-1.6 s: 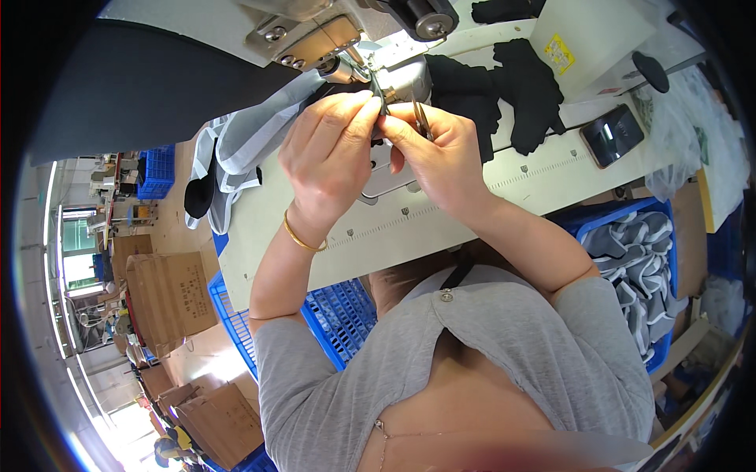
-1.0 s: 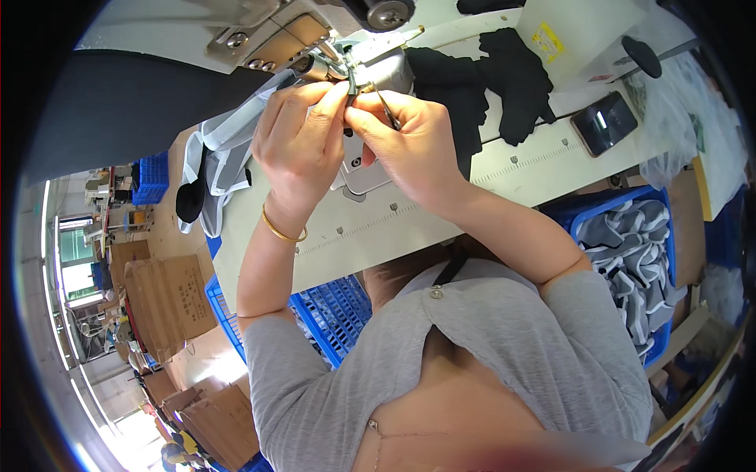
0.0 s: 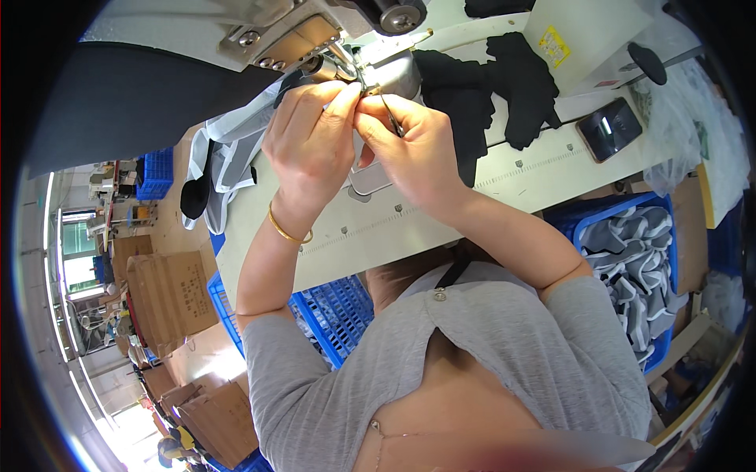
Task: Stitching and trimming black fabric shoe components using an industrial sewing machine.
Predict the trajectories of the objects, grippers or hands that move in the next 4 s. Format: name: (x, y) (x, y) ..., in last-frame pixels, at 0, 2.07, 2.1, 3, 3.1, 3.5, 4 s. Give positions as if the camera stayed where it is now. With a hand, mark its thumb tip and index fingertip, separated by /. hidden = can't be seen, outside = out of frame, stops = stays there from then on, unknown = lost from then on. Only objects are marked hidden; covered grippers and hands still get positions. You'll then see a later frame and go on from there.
metal thread snips: (392, 117) (372, 198) (374, 204) (404, 201) (407, 188) (426, 157) (422, 166)
grey shoe upper with black lining: (253, 116) (325, 221) (325, 226) (392, 254) (391, 252) (403, 225) (395, 220)
left hand: (349, 104)/(355, 90) (311, 175)/(314, 182) (317, 182)/(321, 191) (375, 196)/(388, 206) (377, 196)/(389, 203) (367, 195)/(349, 186) (352, 179)/(346, 171)
right hand: (360, 116)/(356, 126) (348, 215)/(350, 194) (350, 225)/(352, 213) (407, 214)/(408, 192) (413, 207)/(412, 191) (395, 167)/(417, 182) (386, 170)/(401, 163)

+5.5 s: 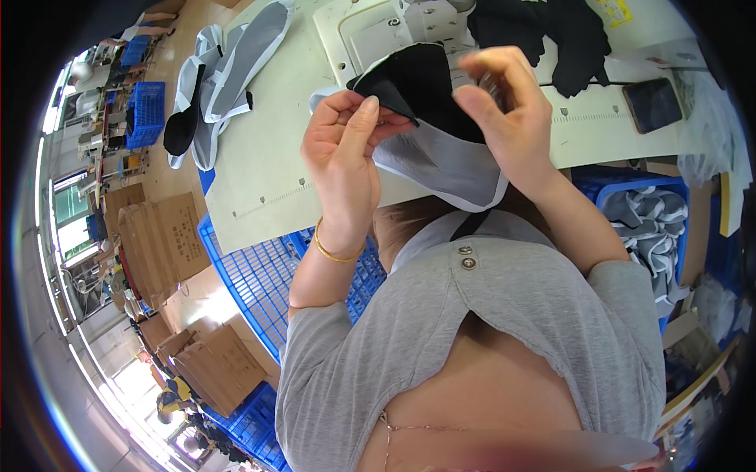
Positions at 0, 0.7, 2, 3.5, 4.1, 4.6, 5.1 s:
metal thread snips: (493, 90) (443, 112) hidden (432, 133) (491, 134) (597, 55) (603, 62)
grey shoe upper with black lining: (428, 136) (398, 136) (319, 285) hidden hidden hidden hidden
grey shoe upper with black lining: (183, 118) (183, 118) hidden (403, 173) (445, 174) (450, 167) (451, 173)
left hand: (365, 103)/(366, 95) (361, 90)/(359, 87) (336, 270)/(329, 274) (355, 153)/(349, 145) (413, 111)/(404, 123) (418, 94)/(416, 104) (412, 103)/(412, 102)
right hand: (457, 80)/(464, 75) (437, 131)/(443, 95) (430, 109)/(419, 94) (409, 146)/(412, 111) (479, 149)/(466, 135) (591, 54)/(599, 45) (597, 55)/(602, 43)

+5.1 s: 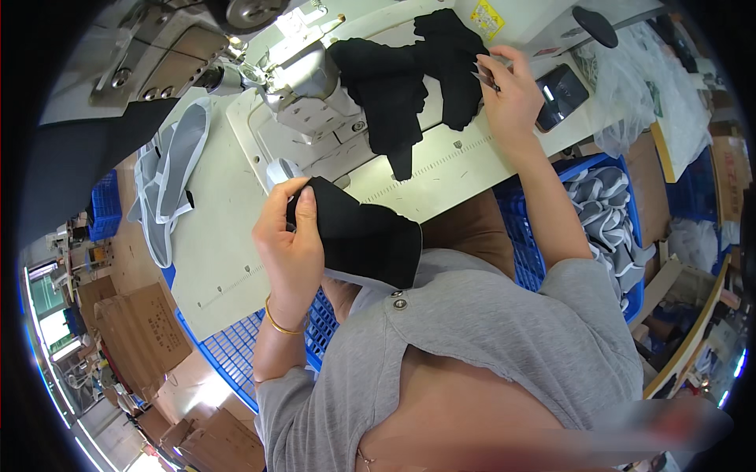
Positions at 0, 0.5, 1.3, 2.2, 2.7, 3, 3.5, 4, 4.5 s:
metal thread snips: (488, 79) (393, 191) (368, 182) (375, 170) (347, 83) (343, 85) (339, 95) (370, 137) (354, 116)
grey shoe upper with black lining: (357, 240) (381, 270) (373, 252) (364, 239) (330, 195) (323, 193) (317, 189) (318, 207) (318, 192)
black fabric piece: (455, 68) (341, 233) (327, 228) (305, 204) (266, 132) (265, 131) (268, 118) (240, 112) (226, 103)
left hand: (308, 189)/(309, 188) (303, 187)/(314, 185) (310, 195)/(310, 189) (291, 167)/(289, 161) (262, 88)/(263, 84) (258, 89)/(259, 80) (231, 108)/(214, 97) (289, 162)/(286, 130) (279, 144)/(275, 113)
right hand: (481, 75)/(482, 62) (355, 212)/(364, 209) (346, 203)/(353, 197) (339, 187)/(348, 192) (305, 106)/(323, 121) (302, 106)/(322, 123) (303, 107)/(332, 124) (324, 159)/(314, 152) (308, 140)/(299, 142)

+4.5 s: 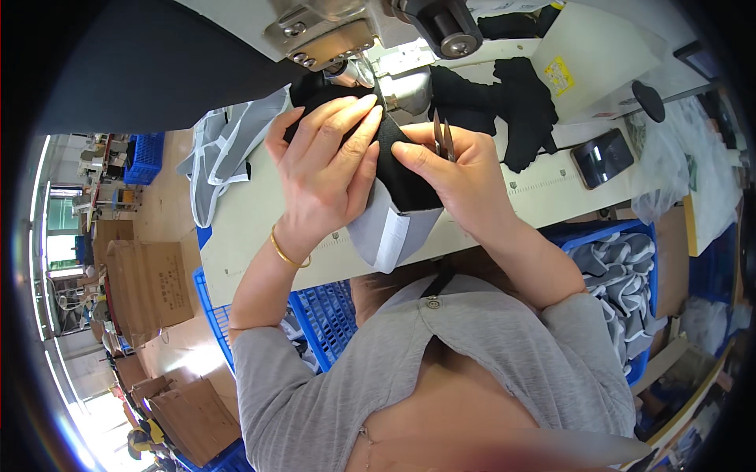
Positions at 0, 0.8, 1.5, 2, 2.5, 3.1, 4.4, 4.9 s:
metal thread snips: (443, 138) (442, 106) (390, 211) (423, 242) (414, 192) (505, 141) (463, 169) (459, 156)
grey shoe upper with black lining: (396, 195) (389, 167) (336, 221) (369, 239) (376, 220) (374, 217) (360, 238) (336, 212)
black fabric piece: (331, 92) (331, 123) (332, 144) hidden hidden hidden hidden hidden
black fabric piece with tab: hidden hidden hidden hidden (458, 134) (458, 134) (396, 210) (382, 194)
left hand: (371, 144)/(375, 115) (361, 120)/(358, 96) (313, 153)/(317, 135) (357, 206)/(364, 192) (358, 211)/(362, 205) (360, 180)/(362, 183) (367, 198)/(363, 196) (347, 164)/(345, 161)
right hand: (400, 147)/(389, 147) (403, 113)/(398, 123) (371, 190)/(358, 152) (402, 220)/(400, 189) (394, 190)/(399, 183) (469, 149)/(473, 135) (423, 186)/(433, 187) (410, 173)/(414, 168)

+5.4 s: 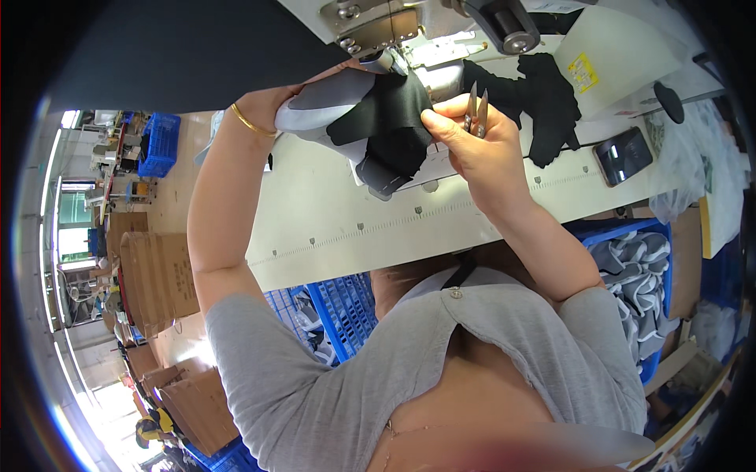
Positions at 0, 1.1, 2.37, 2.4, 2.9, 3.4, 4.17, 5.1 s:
metal thread snips: (476, 113) (464, 118) (452, 121) (451, 120) (409, 185) (403, 139) (443, 150) (460, 222)
grey shoe upper with black lining: (348, 118) (336, 100) (324, 87) (324, 86) (332, 108) (320, 137) (405, 238) (438, 230)
black fabric piece with tab: (384, 112) (353, 89) hidden hidden (328, 115) (295, 145) hidden hidden
left hand: (320, 67)/(366, 66) (401, 143)/(408, 118) (375, 112)/(393, 87) (375, 111)/(393, 86) (333, 58)/(335, 50) (325, 83)/(318, 80) (381, 206)/(380, 195) (390, 200)/(389, 200)
right hand: (430, 116)/(430, 120) (423, 120)/(416, 119) (412, 139)/(387, 96) (412, 138)/(386, 96) (391, 178)/(370, 140) (367, 143)/(374, 127) (415, 169)/(407, 151) (441, 207)/(412, 208)

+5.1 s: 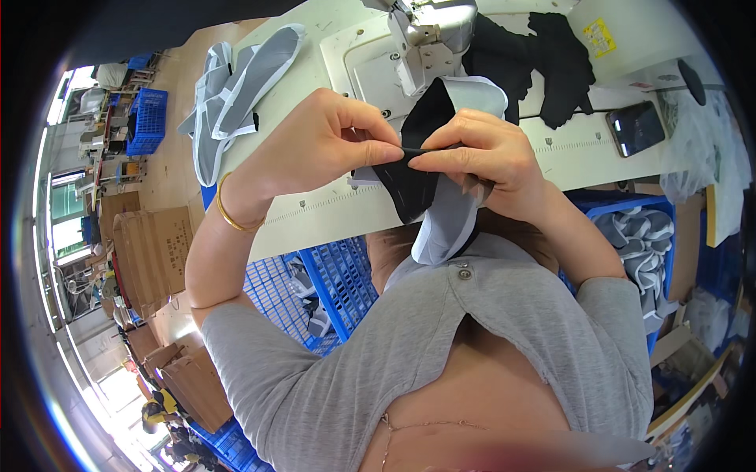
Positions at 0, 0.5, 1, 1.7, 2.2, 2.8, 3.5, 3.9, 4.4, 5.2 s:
metal thread snips: (472, 181) (473, 160) (494, 146) (504, 64) (484, 68) (488, 54) (499, 42) (502, 44) (498, 49) (469, 150)
grey shoe upper with black lining: (446, 189) (432, 197) (420, 181) (406, 132) (402, 121) (431, 117) (424, 96) (418, 87) (399, 106) (393, 176)
left hand: (391, 154)/(389, 154) (395, 161)/(394, 148) (392, 106)/(391, 102) (389, 17)/(389, 6) (349, 36)/(344, 12) (414, 82)/(419, 53) (398, 50)/(401, 31) (423, 120)/(394, 67) (361, 101)/(359, 79) (373, 147)/(341, 103)
right hand: (450, 163)/(417, 162) (433, 170)/(437, 155) (444, 141)/(451, 135) (448, 57)/(449, 67) (434, 63)/(435, 71) (435, 48)/(433, 58) (443, 37)/(444, 49) (448, 39)/(451, 54) (450, 52)/(431, 56) (452, 155)/(438, 143)

